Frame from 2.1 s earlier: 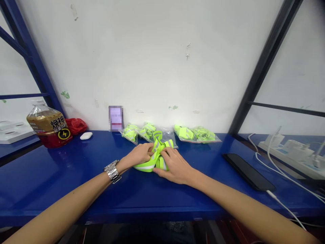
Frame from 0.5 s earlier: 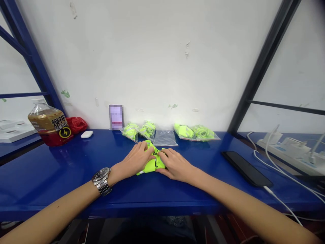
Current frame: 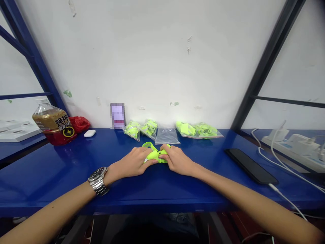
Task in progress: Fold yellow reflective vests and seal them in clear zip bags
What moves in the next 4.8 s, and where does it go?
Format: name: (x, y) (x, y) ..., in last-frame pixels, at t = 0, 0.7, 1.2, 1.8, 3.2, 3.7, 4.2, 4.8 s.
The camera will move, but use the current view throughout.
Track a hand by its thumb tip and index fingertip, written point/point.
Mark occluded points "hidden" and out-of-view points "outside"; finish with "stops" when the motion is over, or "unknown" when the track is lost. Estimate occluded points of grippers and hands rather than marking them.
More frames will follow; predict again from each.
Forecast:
yellow reflective vest: (155, 155) (154, 156) (158, 155) (159, 154) (166, 142) (166, 142) (168, 139) (165, 148)
left hand: (156, 160)/(153, 159) (156, 150)/(155, 146) (156, 149)/(160, 145) (158, 165)/(160, 148) (161, 144)/(163, 119) unknown
right hand: (161, 155)/(160, 153) (161, 148)/(161, 149) (156, 165)/(159, 151) (159, 167)/(160, 153) (157, 150)/(157, 135) (159, 155)/(157, 138) unknown

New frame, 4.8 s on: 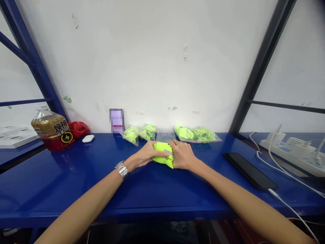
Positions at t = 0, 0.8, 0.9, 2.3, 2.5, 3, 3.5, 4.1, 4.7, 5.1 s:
yellow reflective vest: (164, 153) (161, 142) (161, 143) (168, 151) (169, 151) (180, 137) (187, 133) (183, 137) (176, 142) (172, 147)
clear zip bag: (165, 137) (165, 137) (165, 137) (165, 137) (165, 137) (163, 139) (151, 164) (152, 157) (144, 149) (140, 147)
left hand: (170, 156)/(168, 148) (163, 143)/(156, 139) (165, 144)/(157, 141) (158, 138)/(159, 133) (157, 136)/(160, 133) (165, 147)/(166, 142) (171, 182)/(172, 181) (162, 169)/(165, 140) (166, 161)/(159, 128) (166, 161)/(165, 133)
right hand: (169, 159)/(170, 148) (163, 151)/(171, 127) (161, 151)/(171, 129) (164, 153)/(163, 142) (166, 152)/(164, 142) (177, 138)/(180, 132) (183, 132)/(186, 127) (178, 136)/(183, 135) (174, 141)/(176, 137) (170, 149)/(169, 142)

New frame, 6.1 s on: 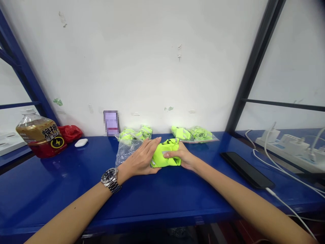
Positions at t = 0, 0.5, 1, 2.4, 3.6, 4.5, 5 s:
yellow reflective vest: (166, 153) (166, 150) (167, 149) (168, 145) (163, 148) (165, 155) (165, 157)
clear zip bag: (134, 152) (142, 144) (142, 142) (145, 142) (145, 139) (141, 154) (140, 154)
left hand: (160, 166)/(161, 140) (160, 157)/(155, 139) (151, 147)/(149, 153) (154, 150)/(152, 159) (152, 146)/(150, 151) (158, 166)/(165, 146) (157, 167)/(164, 145)
right hand: (165, 157)/(164, 146) (167, 151)/(170, 139) (167, 150)/(173, 139) (169, 143)/(176, 135) (163, 151)/(168, 142) (160, 151)/(167, 145) (166, 163)/(165, 145)

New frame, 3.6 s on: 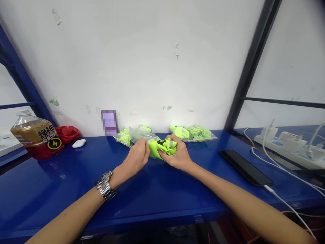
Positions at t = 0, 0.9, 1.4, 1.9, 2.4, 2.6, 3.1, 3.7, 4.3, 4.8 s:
yellow reflective vest: (161, 148) (163, 155) (163, 156) (162, 156) (162, 157) (160, 158) (158, 158) (159, 157) (158, 161) (144, 156)
clear zip bag: (143, 139) (139, 154) (138, 154) (138, 152) (141, 153) (140, 152) (139, 152) (145, 151) (145, 153) (150, 161)
left hand: (150, 146)/(148, 151) (156, 165)/(163, 145) (155, 167)/(162, 144) (160, 164)/(163, 142) (161, 169)/(164, 146) (160, 172)/(162, 148) (153, 171)/(159, 149) (160, 169)/(164, 145) (161, 169)/(161, 147) (170, 175)/(171, 150)
right hand: (161, 151)/(166, 141) (158, 150)/(165, 145) (164, 163)/(163, 145) (155, 162)/(162, 146) (156, 160)/(163, 148) (160, 171)/(158, 149) (154, 166)/(159, 152) (154, 167)/(160, 152) (155, 163)/(153, 154) (158, 162)/(160, 163)

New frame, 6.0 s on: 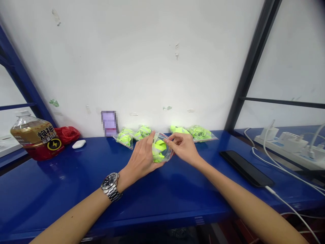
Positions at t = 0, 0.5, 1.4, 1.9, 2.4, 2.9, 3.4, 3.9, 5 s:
clear zip bag: (160, 148) (162, 147) (154, 145) (159, 145) (158, 146) (160, 150) (159, 151) stops
left hand: (165, 159)/(155, 133) (169, 162)/(155, 131) (144, 126)/(145, 129) (143, 131)/(145, 134) (144, 132)/(140, 133) (141, 134)/(145, 131) (144, 138)/(144, 137) (144, 138)/(143, 139) (150, 141)/(150, 142)
right hand: (164, 140)/(168, 143) (173, 133)/(171, 137) (161, 144)/(158, 142) (173, 131)/(171, 133) (176, 130)/(174, 130) (178, 134)/(179, 126) (173, 137)/(171, 136) (175, 136)/(175, 138) (170, 139)/(169, 141)

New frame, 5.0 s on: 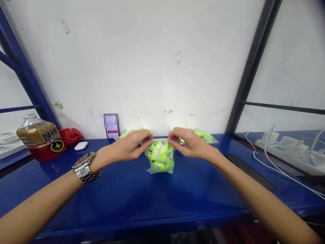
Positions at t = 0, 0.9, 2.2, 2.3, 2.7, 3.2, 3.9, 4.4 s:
yellow reflective vest: (160, 157) (160, 159) (160, 159) (160, 158) (161, 157) (158, 136) stops
clear zip bag: (160, 155) (160, 158) (160, 158) (160, 158) (161, 156) (158, 138) stops
yellow vest packed in a clear bag: (146, 131) (146, 131) (146, 131) (146, 131) (146, 131) (146, 131) (123, 141) (128, 146)
left hand: (152, 144)/(151, 145) (158, 145)/(155, 148) (145, 144)/(144, 148) (147, 143)/(144, 148) (152, 139)/(149, 138) (139, 148)/(144, 144) (135, 145)/(139, 147) (151, 157)/(149, 160)
right hand: (171, 142)/(171, 144) (164, 144)/(166, 147) (183, 146)/(175, 146) (183, 146)/(175, 146) (162, 155)/(159, 146) (163, 150)/(161, 144) (155, 162)/(152, 159) (150, 155)/(153, 162)

